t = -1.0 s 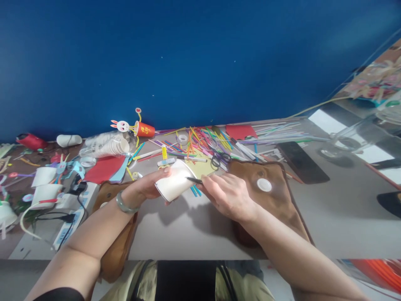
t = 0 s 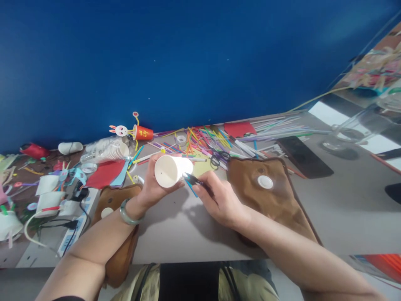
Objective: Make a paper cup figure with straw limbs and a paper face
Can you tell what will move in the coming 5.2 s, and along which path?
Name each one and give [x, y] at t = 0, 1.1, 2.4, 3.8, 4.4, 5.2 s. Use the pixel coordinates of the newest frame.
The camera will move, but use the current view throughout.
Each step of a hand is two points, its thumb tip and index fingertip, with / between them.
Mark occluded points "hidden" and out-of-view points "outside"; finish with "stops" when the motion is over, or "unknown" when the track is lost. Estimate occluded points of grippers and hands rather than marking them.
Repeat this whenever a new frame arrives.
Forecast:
white paper cup: [172, 171] [164, 174] [166, 177] [172, 178] [178, 178] [179, 176]
left hand: [185, 184]/[168, 158] [181, 177]/[154, 173] [170, 178]/[157, 181] [184, 190]/[167, 162] [176, 181]/[188, 172] [174, 176]/[184, 181]

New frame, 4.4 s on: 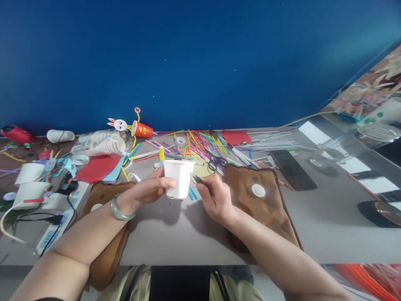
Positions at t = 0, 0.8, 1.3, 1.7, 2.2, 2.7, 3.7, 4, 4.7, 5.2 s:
white paper cup: [179, 179] [180, 177] [179, 177] [180, 178] [181, 180] [181, 181] [186, 177] [179, 171] [171, 168] [173, 167]
black thread snips: [199, 181] [199, 179] [198, 180] [198, 181] [198, 181] [198, 182] [206, 172] [200, 180] [200, 178] [193, 183]
left hand: [178, 182]/[189, 174] [175, 176]/[184, 182] [173, 175]/[186, 179] [174, 177]/[187, 180] [174, 179]/[187, 184] [175, 180]/[188, 184] [188, 195]/[188, 165] [178, 174]/[176, 159] [168, 167]/[178, 152] [173, 169]/[182, 160]
right hand: [198, 183]/[200, 186] [196, 183]/[199, 184] [196, 183]/[200, 186] [196, 185]/[200, 187] [197, 186]/[200, 188] [197, 185]/[200, 188] [203, 174]/[207, 178] [191, 181]/[197, 183] [194, 181]/[201, 183] [189, 187]/[192, 186]

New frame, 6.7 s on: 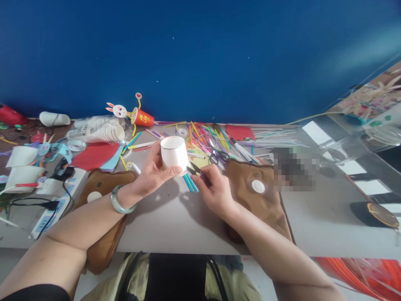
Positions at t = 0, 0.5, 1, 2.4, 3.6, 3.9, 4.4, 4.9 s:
white paper cup: [175, 156] [177, 158] [178, 159] [176, 159] [178, 161] [179, 161] [179, 164] [179, 167]
black thread snips: [199, 172] [199, 174] [198, 175] [195, 177] [197, 178] [197, 179] [195, 181] [196, 182]
left hand: [182, 166]/[174, 144] [181, 163]/[178, 147] [180, 163]/[182, 148] [177, 159]/[180, 144] [177, 158]/[183, 147] [178, 160]/[185, 148] [179, 158]/[185, 154] [179, 160]/[186, 157]
right hand: [193, 176]/[200, 177] [196, 176]/[199, 178] [195, 178]/[198, 180] [193, 181]/[198, 181] [195, 181]/[198, 182] [195, 182]/[197, 183] [193, 183]/[197, 183] [192, 184]/[196, 184]

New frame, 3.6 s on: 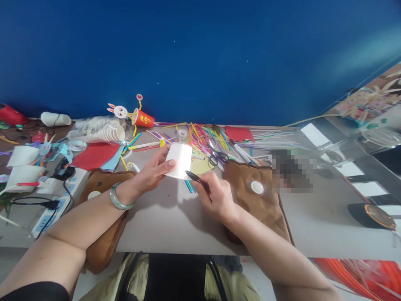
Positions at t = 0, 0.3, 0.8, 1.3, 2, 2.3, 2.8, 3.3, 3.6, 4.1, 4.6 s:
white paper cup: [179, 161] [179, 162] [179, 165] [179, 167] [179, 177] [179, 178] [179, 177] [173, 155] [173, 154] [176, 160] [176, 162]
black thread snips: [197, 179] [197, 179] [195, 181] [195, 182] [193, 189] [192, 189] [194, 188] [195, 180] [197, 174] stops
left hand: [177, 159]/[183, 148] [178, 160]/[185, 149] [179, 159]/[185, 155] [179, 160]/[186, 157] [179, 166]/[189, 169] [178, 167]/[189, 170] [177, 165]/[190, 165] [176, 166]/[172, 135] [180, 173]/[167, 141] [184, 177]/[168, 149] [184, 181]/[168, 151]
right hand: [195, 181]/[198, 182] [194, 182]/[197, 184] [193, 184]/[197, 184] [192, 185]/[196, 184] [190, 191]/[191, 189] [190, 193]/[192, 189] [192, 191]/[193, 188] [194, 184]/[199, 185] [195, 178]/[200, 181] [196, 178]/[202, 182] [198, 177]/[204, 183]

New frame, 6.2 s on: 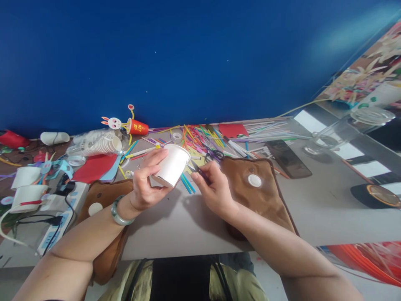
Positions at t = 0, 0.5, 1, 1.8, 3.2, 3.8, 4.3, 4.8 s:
left hand: [183, 189]/[161, 170] [182, 181]/[173, 165] [182, 184]/[170, 174] [184, 188]/[173, 176] [181, 190]/[170, 167] stops

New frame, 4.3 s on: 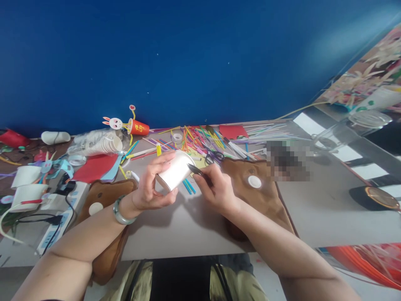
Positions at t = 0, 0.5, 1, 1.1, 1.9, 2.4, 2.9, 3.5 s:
white paper cup: [175, 171] [175, 171] [175, 171] [175, 171] [175, 169] [173, 163] [178, 168] [157, 149]
left hand: [180, 190]/[172, 166] [181, 189]/[173, 167] [180, 189]/[173, 166] [180, 188]/[173, 166] [176, 186]/[171, 161] [173, 179]/[165, 155] [182, 182]/[178, 160] [165, 159]/[155, 142]
right hand: [195, 175]/[201, 178] [195, 176]/[203, 179] [194, 175]/[203, 180] [195, 174]/[203, 179] [196, 173]/[201, 178] [196, 174]/[201, 176] [191, 176]/[194, 174] [196, 168]/[196, 165]

